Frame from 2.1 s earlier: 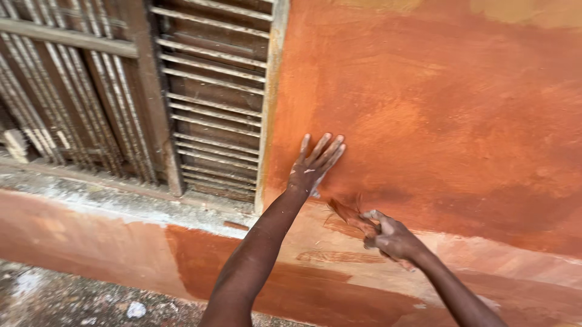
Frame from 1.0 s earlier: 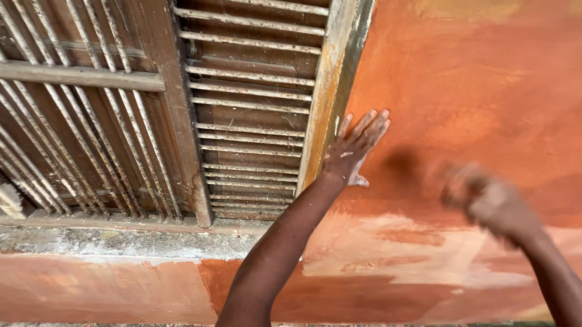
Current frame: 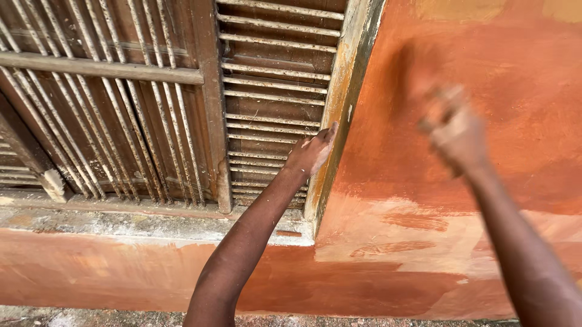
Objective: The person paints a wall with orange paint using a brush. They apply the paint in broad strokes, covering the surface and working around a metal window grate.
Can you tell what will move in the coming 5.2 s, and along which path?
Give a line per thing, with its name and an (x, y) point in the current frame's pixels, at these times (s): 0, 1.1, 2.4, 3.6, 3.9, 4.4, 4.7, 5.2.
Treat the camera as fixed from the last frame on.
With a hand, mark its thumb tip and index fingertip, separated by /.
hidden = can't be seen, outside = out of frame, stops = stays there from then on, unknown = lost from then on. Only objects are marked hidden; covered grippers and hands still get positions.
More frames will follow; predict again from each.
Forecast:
orange paintbrush: (427, 95) (351, 222) (376, 156) (375, 184) (353, 223) (353, 202) (354, 195) (349, 229)
left hand: (319, 148)/(337, 120) (308, 188)/(319, 175) (317, 184)/(315, 174) (329, 208)/(332, 193) (322, 197)/(321, 182) (314, 198)/(314, 185) (322, 196)/(320, 183) (319, 196)/(318, 183)
right hand: (422, 124)/(427, 101) (352, 237)/(348, 218) (372, 180)/(379, 162) (373, 208)/(381, 184) (351, 232)/(352, 211) (352, 225)/(355, 208) (353, 215)/(358, 196) (350, 238)/(352, 222)

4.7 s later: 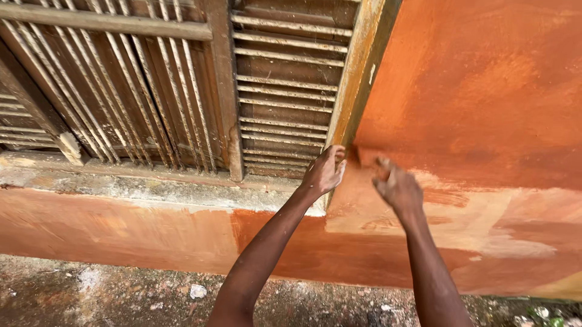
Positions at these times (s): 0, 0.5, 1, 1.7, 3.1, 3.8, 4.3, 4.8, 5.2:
orange paintbrush: (375, 162) (367, 197) (370, 175) (369, 190) (420, 200) (404, 185) (428, 190) (403, 187) (393, 187)
left hand: (340, 162)/(339, 148) (337, 161)/(336, 147) (327, 148)/(336, 150) (338, 164)/(336, 148) (351, 181)/(342, 169) (413, 202)/(389, 185) (433, 206)/(423, 192) (420, 208)/(411, 194) (408, 201)/(382, 184)
right hand: (373, 182)/(380, 163) (367, 206)/(371, 190) (365, 200)/(373, 179) (364, 207)/(371, 188) (411, 201)/(429, 196) (406, 201)/(407, 189) (426, 209)/(421, 198) (425, 208)/(407, 200) (402, 205)/(395, 188)

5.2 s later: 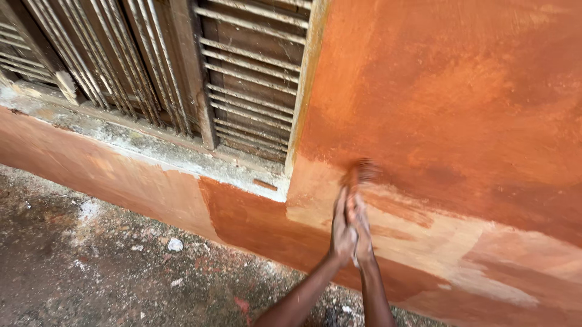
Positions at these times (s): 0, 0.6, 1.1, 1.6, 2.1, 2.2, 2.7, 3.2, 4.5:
orange paintbrush: (353, 193) (329, 180) (352, 195) (339, 183) (312, 183) (319, 176) (336, 68) (306, 195) (314, 164)
left hand: (362, 212)/(343, 188) (331, 202)/(322, 176) (336, 212)/(342, 189) (338, 209)/(336, 178) (319, 180)/(329, 193) (322, 174)/(331, 181) (332, 80)/(344, 79) (303, 209)/(305, 215) (314, 181)/(322, 192)
right hand: (355, 214)/(359, 196) (325, 201)/(333, 190) (331, 206)/(349, 202) (339, 207)/(344, 194) (313, 183)/(317, 182) (330, 163)/(330, 166) (374, 95)/(389, 78) (371, 94)/(388, 75) (393, 114)/(396, 107)

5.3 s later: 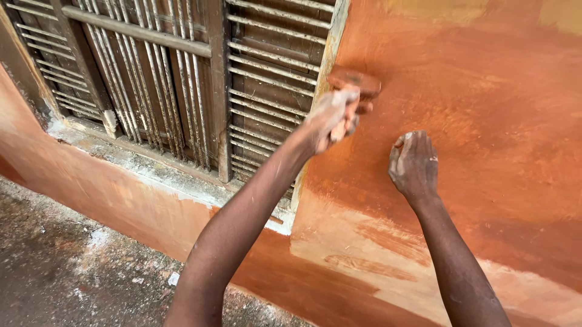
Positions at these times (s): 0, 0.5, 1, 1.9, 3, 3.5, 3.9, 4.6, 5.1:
orange paintbrush: (351, 95) (332, 157) (333, 152) (326, 179) (334, 148) (341, 130) (342, 116) (315, 196) (343, 87)
left hand: (354, 94)/(366, 98) (331, 171)/(327, 174) (331, 168)/(331, 172) (327, 193)/(328, 197) (336, 155)/(340, 163) (344, 130)/(353, 146) (344, 116)/(358, 125) (312, 209)/(317, 218) (342, 101)/(347, 111)
right hand: (397, 148)/(404, 143) (399, 167)/(404, 171) (400, 159)/(404, 167) (339, 188)/(357, 173) (370, 146)/(374, 140) (378, 134)/(387, 131) (386, 127)/(396, 126) (387, 137)/(398, 136) (382, 147)/(392, 144)

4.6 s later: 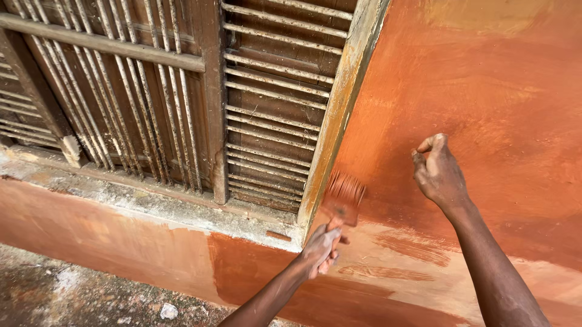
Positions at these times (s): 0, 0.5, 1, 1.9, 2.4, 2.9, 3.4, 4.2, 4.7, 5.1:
orange paintbrush: (338, 213) (381, 109) (342, 217) (499, 162) (408, 213) (442, 168) (464, 136) (413, 136) (338, 222) (376, 188)
left hand: (339, 228)/(342, 235) (383, 125)/(383, 132) (344, 230)/(349, 239) (342, 220)/(342, 204) (350, 179)/(352, 159) (330, 152)/(332, 128) (328, 151)/(329, 128) (329, 163)/(329, 142) (309, 190)/(308, 171) (310, 203)/(311, 187)
right hand: (415, 152)/(425, 149) (410, 162)/(419, 158) (360, 253)/(362, 240) (515, 170)/(513, 178) (416, 208)/(398, 214) (462, 169)/(446, 176) (487, 123)/(465, 127) (428, 117)/(406, 120) (346, 220)/(334, 224) (388, 186)/(376, 188)

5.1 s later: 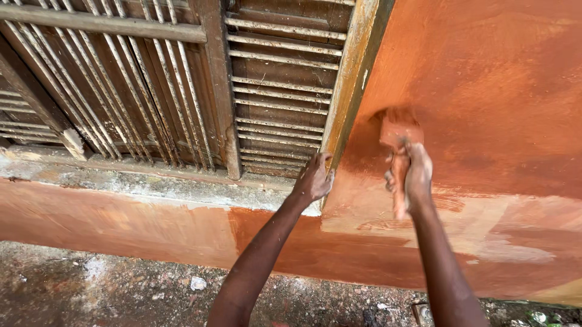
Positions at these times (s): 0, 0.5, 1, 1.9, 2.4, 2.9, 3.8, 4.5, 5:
orange paintbrush: (400, 150) (352, 216) (364, 193) (394, 192) (406, 202) (399, 206) (424, 198) (430, 196) (371, 189)
left hand: (329, 172)/(328, 156) (317, 176)/(314, 159) (318, 169)/(313, 153) (316, 165)/(310, 154) (320, 171)/(314, 161) (348, 179)/(341, 168) (419, 209)/(413, 195) (427, 218)/(418, 196) (396, 215)/(373, 192)
right hand: (413, 147)/(399, 150) (362, 212)/(349, 211) (372, 190)/(364, 198) (401, 192)/(390, 195) (412, 198)/(403, 200) (405, 199)/(399, 205) (430, 200)/(430, 187) (429, 201)/(411, 195) (380, 194)/(367, 200)

